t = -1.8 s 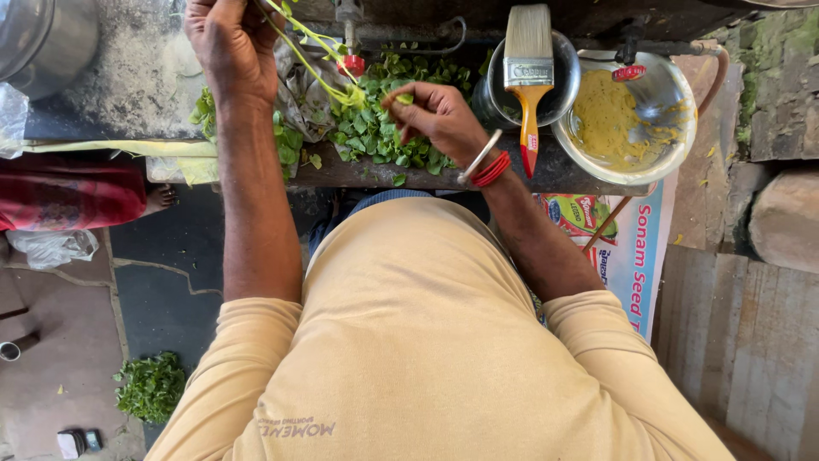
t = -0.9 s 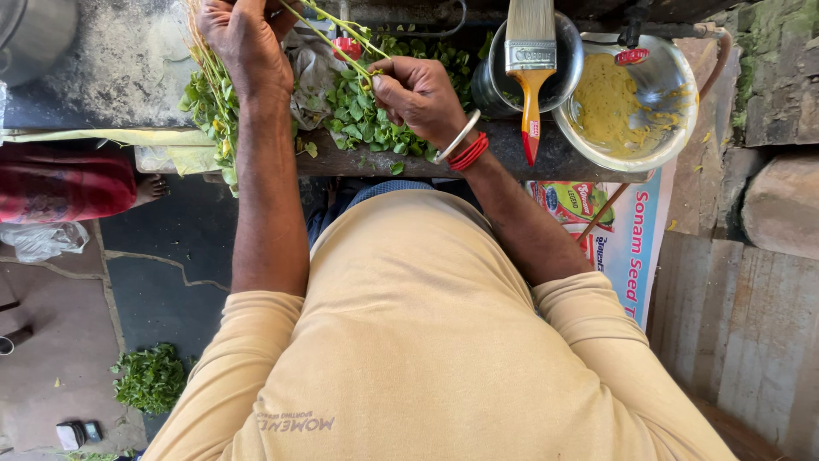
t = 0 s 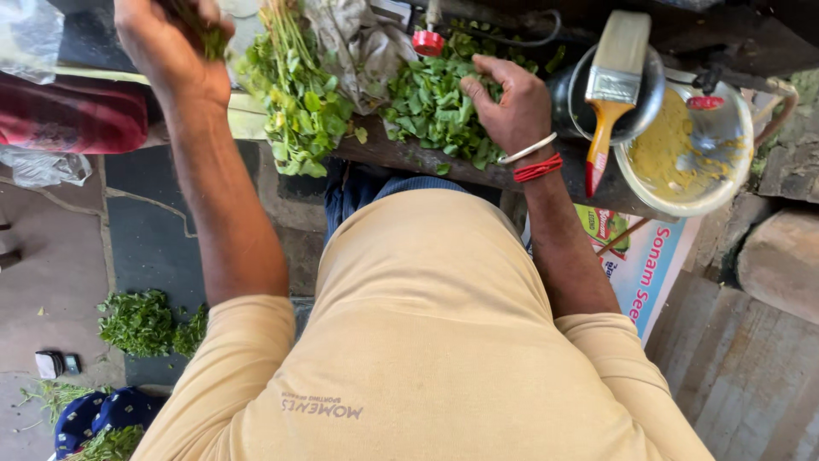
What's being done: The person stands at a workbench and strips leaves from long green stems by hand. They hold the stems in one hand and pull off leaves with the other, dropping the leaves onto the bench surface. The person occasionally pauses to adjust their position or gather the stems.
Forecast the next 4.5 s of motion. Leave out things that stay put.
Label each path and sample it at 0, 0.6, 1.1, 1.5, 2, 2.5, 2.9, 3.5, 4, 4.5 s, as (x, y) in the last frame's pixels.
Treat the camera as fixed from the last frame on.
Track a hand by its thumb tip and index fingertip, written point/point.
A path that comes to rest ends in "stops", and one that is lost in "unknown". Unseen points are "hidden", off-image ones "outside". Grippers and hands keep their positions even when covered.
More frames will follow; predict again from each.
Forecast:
handful of leafy green stems: (198, 28) (252, 44) (216, 56) (225, 74) (258, 85) (264, 98) (246, 144) (263, 134) (227, 138) (338, 98)
left hand: outside (278, 54)/(276, 58) (239, 65)/(245, 70) (250, 68)/(255, 67) (277, 90)/(274, 89) (280, 91)/(283, 98) (257, 108)/(261, 121) (276, 98)/(268, 115) (220, 85)/(234, 93) (346, 53)/(353, 59)
right hand: (466, 81)/(471, 62) (302, 109)/(295, 100) (310, 107)/(300, 99) (304, 109)/(300, 97) (305, 114)/(291, 98) (308, 117)/(285, 105) (310, 96)/(303, 74) (293, 87)/(300, 86) (314, 64)/(301, 52) (368, 108)/(362, 64)

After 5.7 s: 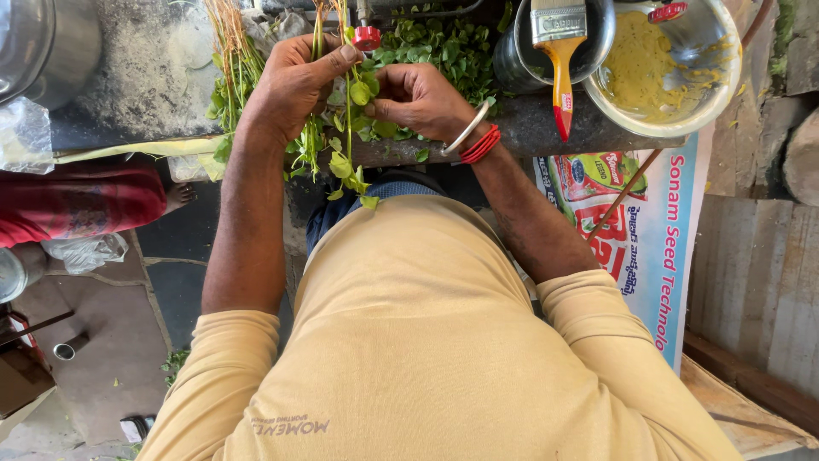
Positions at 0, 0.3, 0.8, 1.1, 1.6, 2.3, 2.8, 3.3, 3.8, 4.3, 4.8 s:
handful of leafy green stems: (339, 96) (333, 92) (330, 88) (311, 62) (301, 24) (315, 28) (321, 42) (317, 30) (313, 19) (298, 7) (363, 23)
left hand: (351, 52)/(356, 59) (342, 61)/(343, 66) (339, 59)/(345, 58) (283, 20)/(288, 46) outside/(235, 3) outside/(236, 21) outside unknown
right hand: (372, 107)/(362, 94) (394, 69)/(383, 73) (367, 96)/(361, 77) (378, 94)/(380, 37) (382, 113)/(374, 104) (389, 68)/(381, 41) (364, 99)/(361, 100) (411, 124)/(411, 122) (398, 71)/(393, 58) (404, 97)/(395, 106) (387, 57)/(372, 46)

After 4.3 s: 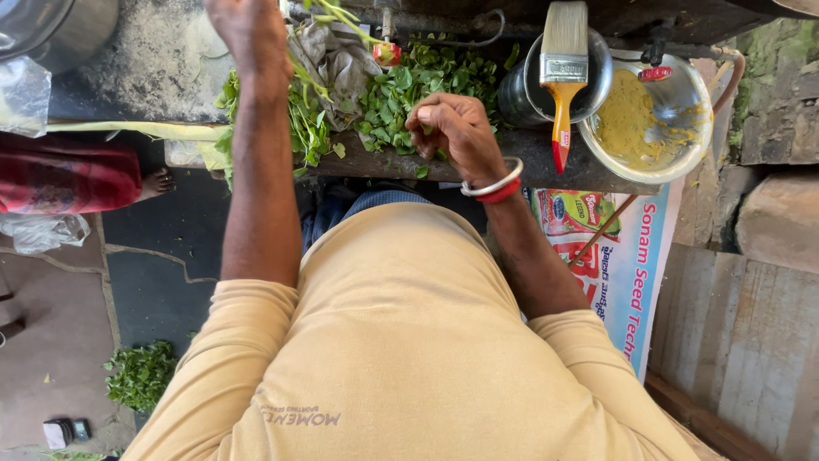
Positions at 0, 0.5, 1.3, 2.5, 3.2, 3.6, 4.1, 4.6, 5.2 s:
handful of leafy green stems: (326, 15) (391, 38) (386, 48) hidden (159, 202) (151, 179) (178, 152) (243, 80) (314, 51)
left hand: outside/(262, 1) outside/(357, 9) (325, 1)/(321, 28) unknown
right hand: (421, 111)/(411, 118) (411, 72)/(397, 61) (441, 103)/(428, 84) (453, 101)/(447, 85) (268, 141)/(267, 141) (234, 122)/(237, 116) (240, 121)/(243, 113) (294, 82)/(286, 86) (364, 77)/(352, 82)

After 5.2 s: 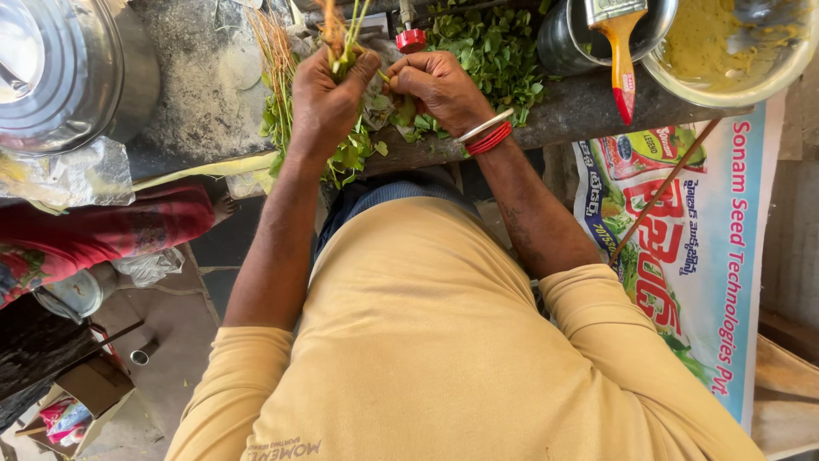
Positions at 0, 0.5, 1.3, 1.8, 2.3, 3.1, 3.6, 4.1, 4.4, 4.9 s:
handful of leafy green stems: (343, 64) (293, 21) (232, 174) (296, 347) hidden hidden hidden hidden hidden hidden
handful of leafy green stems: hidden hidden hidden hidden hidden hidden hidden (256, 160) (302, 114) (399, 46)
left hand: (370, 59)/(370, 73) (328, 32)/(332, 43) (227, 153)/(255, 168) (300, 351)/(298, 347) unknown
right hand: (396, 76)/(385, 84) (430, 73)/(425, 69) (385, 98)/(384, 88) (288, 139)/(283, 132) (310, 216)/(297, 214) (379, 160)/(374, 151) (326, 150)/(316, 125) (312, 100)/(296, 82) (342, 123)/(324, 104) (463, 71)/(460, 66)

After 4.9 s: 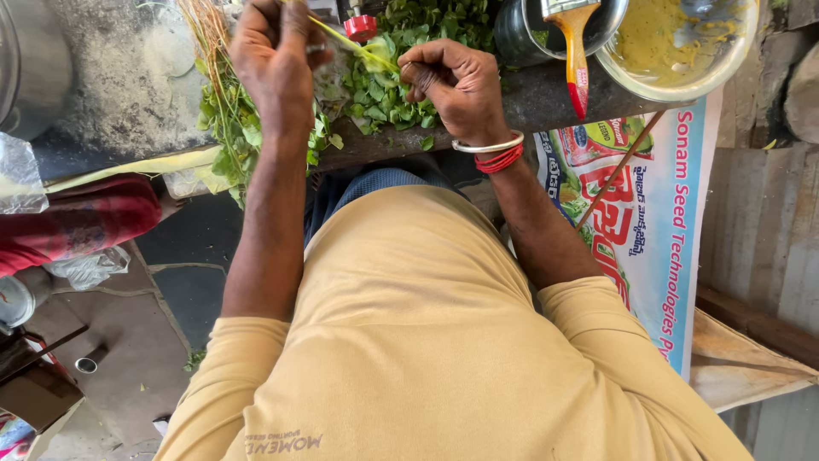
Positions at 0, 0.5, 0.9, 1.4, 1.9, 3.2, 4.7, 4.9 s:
handful of leafy green stems: (343, 41) (333, 34) (342, 37) (307, 38) (206, 91) (181, 119) (232, 125) (247, 101)
left hand: outside/(290, 11) outside/(297, 8) (317, 10)/(321, 19) (266, 2)/(278, 11) (173, 72)/(178, 72) (211, 127)/(204, 115) (201, 82)/(214, 85) (185, 35)/(204, 48)
right hand: (412, 69)/(409, 64) (414, 57)/(411, 17) (384, 74)/(378, 73) (424, 78)/(419, 85) (366, 107)/(360, 84) (243, 110)/(240, 103) (283, 159)/(264, 135) (314, 136)/(306, 127)

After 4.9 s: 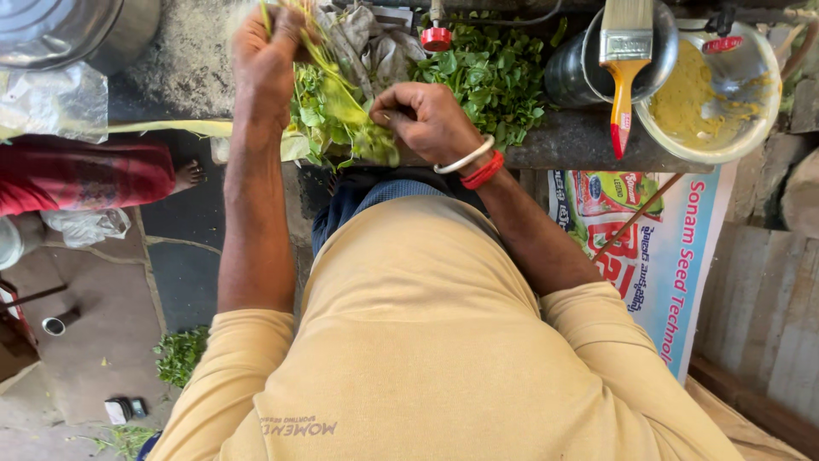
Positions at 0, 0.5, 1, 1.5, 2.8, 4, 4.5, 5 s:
handful of leafy green stems: (326, 77) (379, 62) (435, 68) (403, 56) (418, 65) (400, 62) (395, 56) (380, 45)
left hand: (289, 7)/(301, 23) outside outside/(416, 4) outside outside/(399, 10) outside outside/(353, 13) outside
right hand: (379, 121)/(373, 112) (471, 67)/(472, 51) (435, 108)/(444, 53) (475, 115)/(467, 114) (452, 99)/(439, 109) (456, 108)/(453, 72) (444, 117)/(441, 116) (474, 93)/(479, 55)

